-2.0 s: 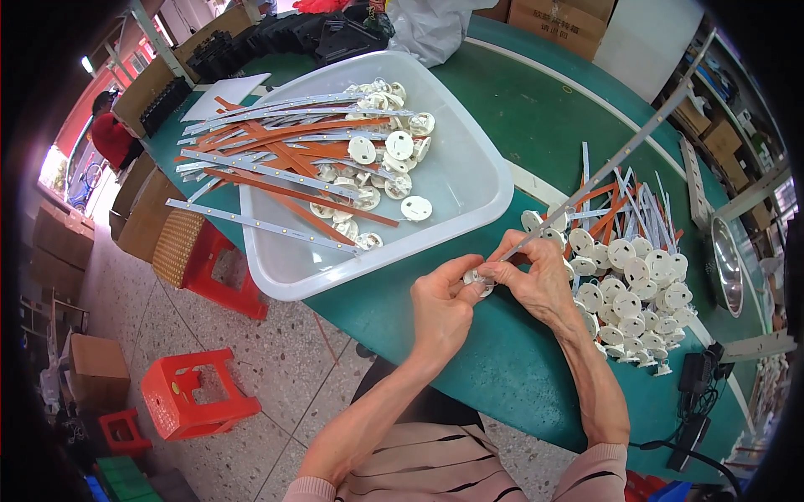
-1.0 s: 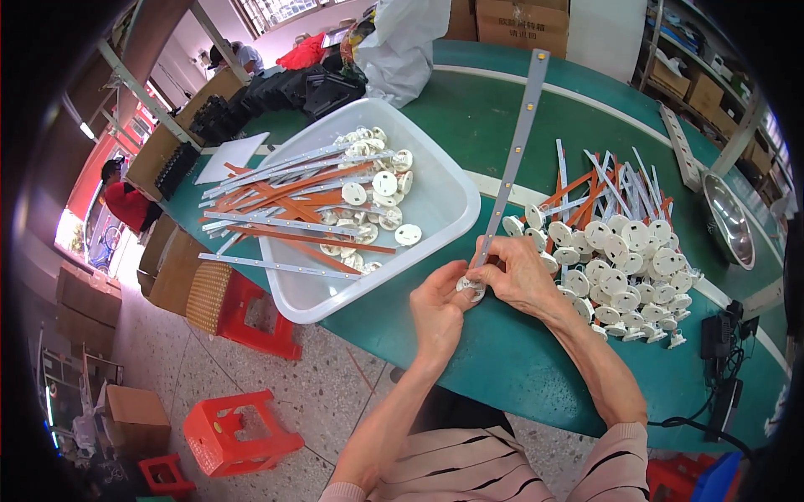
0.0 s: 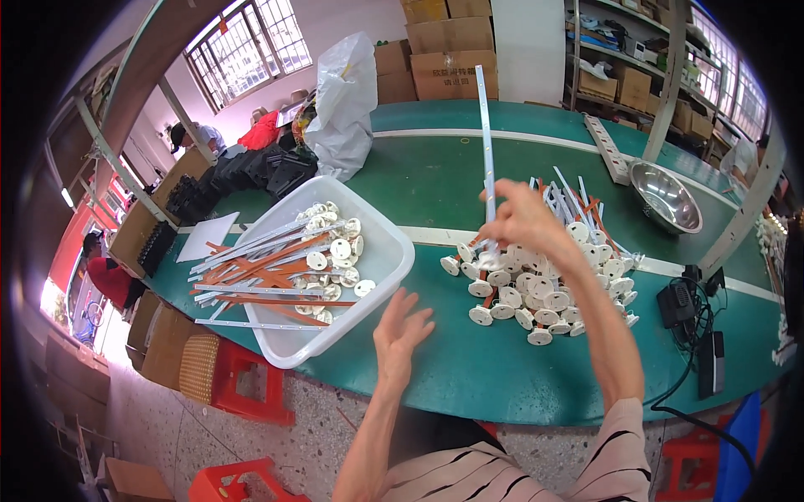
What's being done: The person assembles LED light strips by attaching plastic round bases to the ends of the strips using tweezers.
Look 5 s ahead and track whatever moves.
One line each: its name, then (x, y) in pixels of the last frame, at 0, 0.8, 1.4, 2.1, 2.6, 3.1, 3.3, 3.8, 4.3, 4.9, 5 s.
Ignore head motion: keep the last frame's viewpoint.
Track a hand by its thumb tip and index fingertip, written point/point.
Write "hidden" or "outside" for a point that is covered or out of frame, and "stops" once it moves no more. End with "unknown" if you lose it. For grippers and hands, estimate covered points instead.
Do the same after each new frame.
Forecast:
LED strip with round white base: hidden hidden hidden (284, 257) (435, 178) (434, 191) (436, 193) (422, 201) (418, 205) (467, 232) (467, 231)
left hand: (418, 315)/(401, 291) (439, 324)/(430, 299) (445, 328)/(443, 306) (444, 327)/(443, 306) (436, 321)/(415, 287) (420, 314)/(412, 287) (413, 315)/(410, 288) (415, 313)/(416, 293) stops
right hand: (487, 233)/(486, 203) (457, 218)/(464, 204) (327, 234)/(320, 228) (345, 239)/(342, 234) (402, 255)/(401, 249) (411, 276)/(407, 270) (411, 279)/(406, 278) (411, 287)/(407, 285) (410, 294)/(407, 291) (410, 301)/(407, 297) (411, 301)/(408, 297)

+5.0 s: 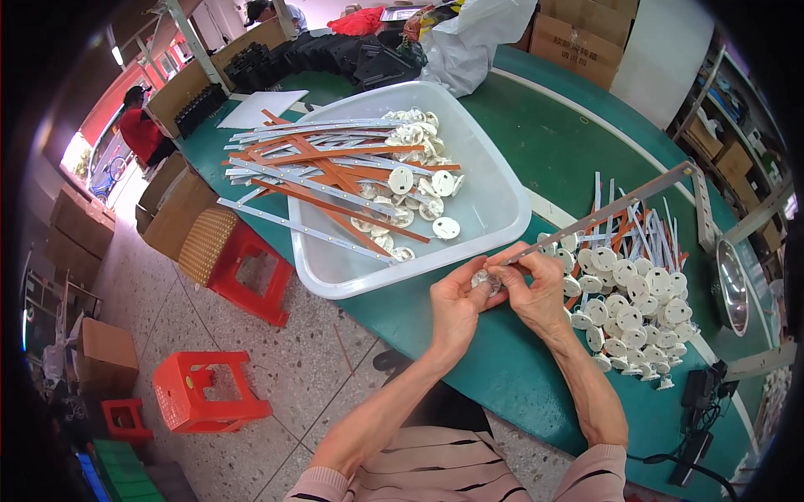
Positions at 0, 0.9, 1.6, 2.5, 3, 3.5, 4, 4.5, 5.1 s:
LED strip with round white base: (587, 221) (561, 181) (422, 257) (599, 212) (594, 207) (587, 198) (591, 212) (592, 207) (580, 200)
right hand: (497, 266)/(496, 261) (493, 264)/(492, 259) (482, 274)/(476, 270) (507, 263)/(506, 260) (506, 265)/(504, 264) (505, 270)/(505, 269) (504, 270)/(506, 270) (503, 270)/(505, 274) (503, 266)/(504, 267)

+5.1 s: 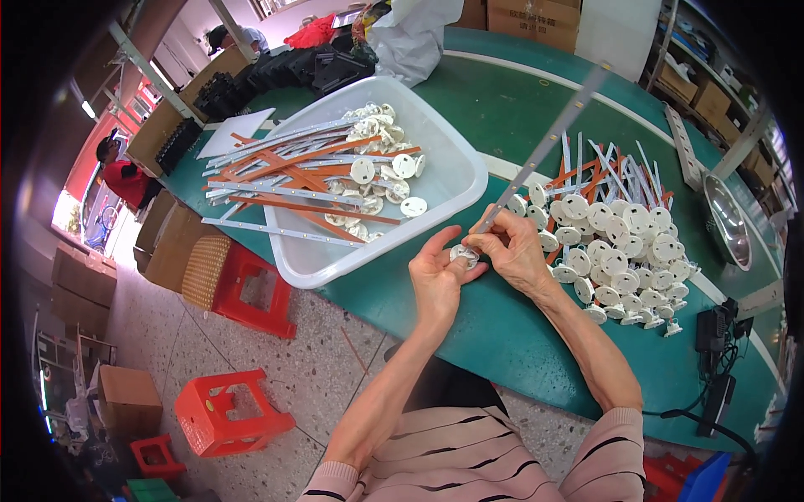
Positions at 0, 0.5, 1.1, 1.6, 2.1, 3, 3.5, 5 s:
LED strip with round white base: (536, 157) (543, 119) (534, 152) stops
orange-backed LED strip with round white base: hidden hidden hidden (309, 173) (320, 161) (406, 39) (504, 107) (555, 136)
left hand: (463, 258)/(458, 229) (458, 243)/(446, 221) (476, 253)/(470, 231) (484, 261)/(481, 238) (483, 265)/(485, 242) (479, 264)/(472, 233) (469, 250)/(464, 222) (455, 238)/(483, 231)
right hand: (473, 236)/(474, 237) (525, 178)/(521, 170) (524, 173)/(522, 171) (377, 162)/(374, 158) (383, 147)/(377, 145) (408, 150)/(413, 150) (475, 227)/(472, 217) (474, 226)/(479, 219)

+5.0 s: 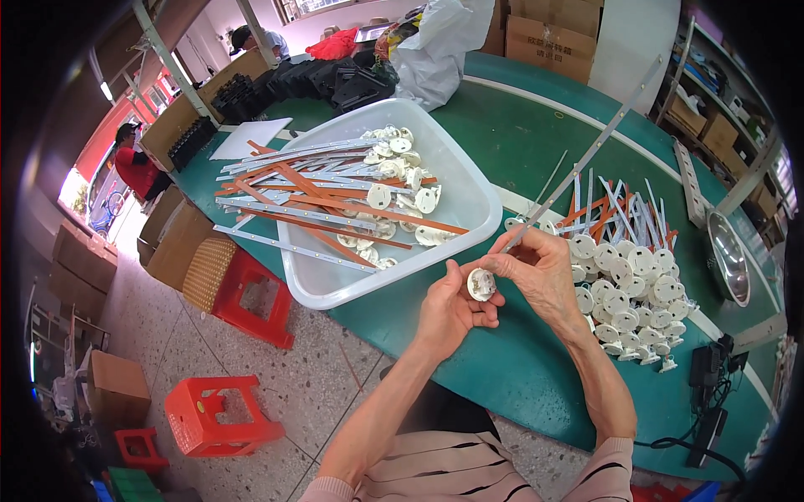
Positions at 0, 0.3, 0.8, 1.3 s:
orange-backed LED strip with round white base: (572, 174) (581, 164) (597, 209) (579, 192)
left hand: (466, 268)/(493, 262) (485, 285)/(494, 269) (459, 267)/(481, 262) (477, 278)/(480, 256)

